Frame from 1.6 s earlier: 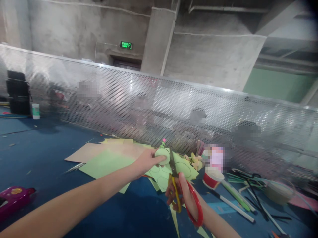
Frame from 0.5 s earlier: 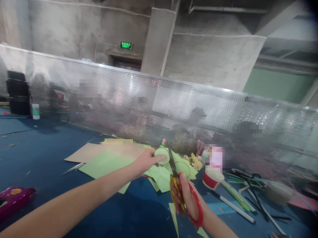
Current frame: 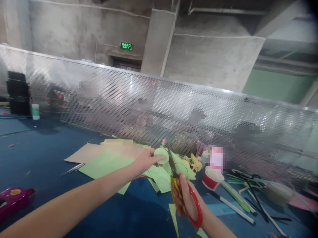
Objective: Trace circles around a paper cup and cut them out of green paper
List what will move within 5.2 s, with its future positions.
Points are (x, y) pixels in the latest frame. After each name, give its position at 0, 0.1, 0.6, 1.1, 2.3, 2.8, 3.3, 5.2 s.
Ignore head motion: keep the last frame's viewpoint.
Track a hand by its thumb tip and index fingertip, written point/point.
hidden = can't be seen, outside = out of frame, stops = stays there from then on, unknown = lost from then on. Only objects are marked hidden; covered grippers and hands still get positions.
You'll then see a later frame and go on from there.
green sheet with several traced circles: (180, 168) (180, 168) (177, 168) (170, 170) (166, 172) (167, 172) (167, 173) (164, 174)
left hand: (166, 156)/(166, 160) (165, 156)/(166, 159) (165, 155)/(166, 158) (163, 154)/(164, 157) (166, 154)/(165, 159) (168, 157)/(166, 160) (168, 157)/(166, 160) (157, 165)/(154, 164)
right hand: (174, 171)/(176, 196) (174, 171)/(177, 196) (174, 171)/(177, 196) (177, 171)/(179, 197) (178, 173)/(175, 198) (179, 172)/(175, 195) (176, 172)/(177, 199) (186, 170)/(179, 189)

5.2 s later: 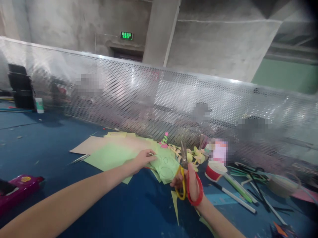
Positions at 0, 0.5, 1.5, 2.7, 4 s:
red and yellow scissors: (186, 172) (189, 173) (180, 189) (188, 176) (190, 166)
left hand: (159, 157)/(157, 156) (159, 159)/(158, 159) (179, 163)/(180, 161) (161, 161)/(165, 156) (176, 149)/(175, 152)
right hand: (188, 161)/(181, 180) (189, 165)/(181, 180) (173, 191)/(178, 194) (184, 169)/(178, 183) (187, 157)/(181, 166)

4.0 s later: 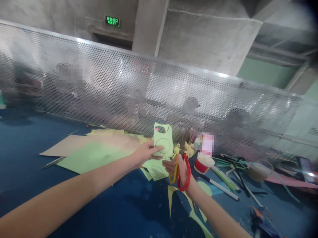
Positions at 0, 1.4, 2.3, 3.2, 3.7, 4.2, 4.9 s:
red and yellow scissors: (180, 163) (174, 166) (175, 166) (176, 167) (176, 167) (176, 167) (176, 165)
green paper strip with one traced circle: (162, 142) (159, 139) (159, 139) (159, 138) (158, 136) (158, 135) (162, 142)
left hand: (165, 146)/(165, 149) (160, 144)/(159, 144) (163, 143)/(161, 143) (163, 142)/(159, 142) (160, 139)/(159, 138) (158, 137)/(158, 137) (166, 144)/(165, 147)
right hand: (177, 154)/(171, 163) (171, 160)/(175, 181) (171, 160)/(176, 178) (171, 159)/(177, 176) (172, 159)/(176, 175) (173, 159)/(176, 177) (176, 156)/(173, 175)

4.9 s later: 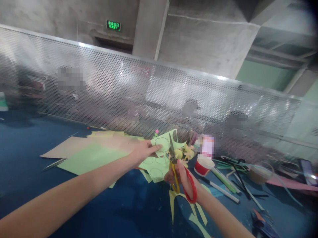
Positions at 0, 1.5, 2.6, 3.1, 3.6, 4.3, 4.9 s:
green paper strip with one traced circle: (162, 144) (162, 145) (160, 144) (159, 143) (158, 143) (157, 140) (158, 143)
left hand: (165, 146)/(165, 149) (165, 147)/(165, 148) (162, 145)/(161, 146) (160, 143)/(160, 144) (157, 137)/(159, 141) (161, 142)/(159, 143) (164, 146)/(162, 145)

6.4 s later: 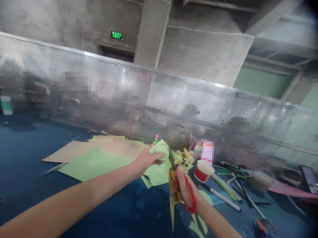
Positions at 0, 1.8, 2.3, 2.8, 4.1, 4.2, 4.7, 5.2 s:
left hand: (166, 154)/(164, 154) (163, 152)/(160, 154) (160, 150)/(160, 151) (160, 146)/(160, 147) (161, 148)/(160, 151) (162, 149)/(161, 152) (163, 149)/(161, 154) (163, 150)/(161, 155)

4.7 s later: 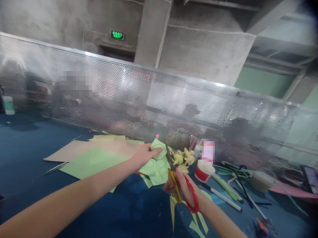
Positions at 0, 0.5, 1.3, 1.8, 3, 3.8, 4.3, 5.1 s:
right hand: (175, 165)/(168, 188) (175, 166)/(170, 188) (173, 167)/(174, 188) (172, 168)/(176, 189) (169, 168)/(177, 189) (171, 168)/(169, 193) (172, 167)/(168, 189) (172, 166)/(172, 188)

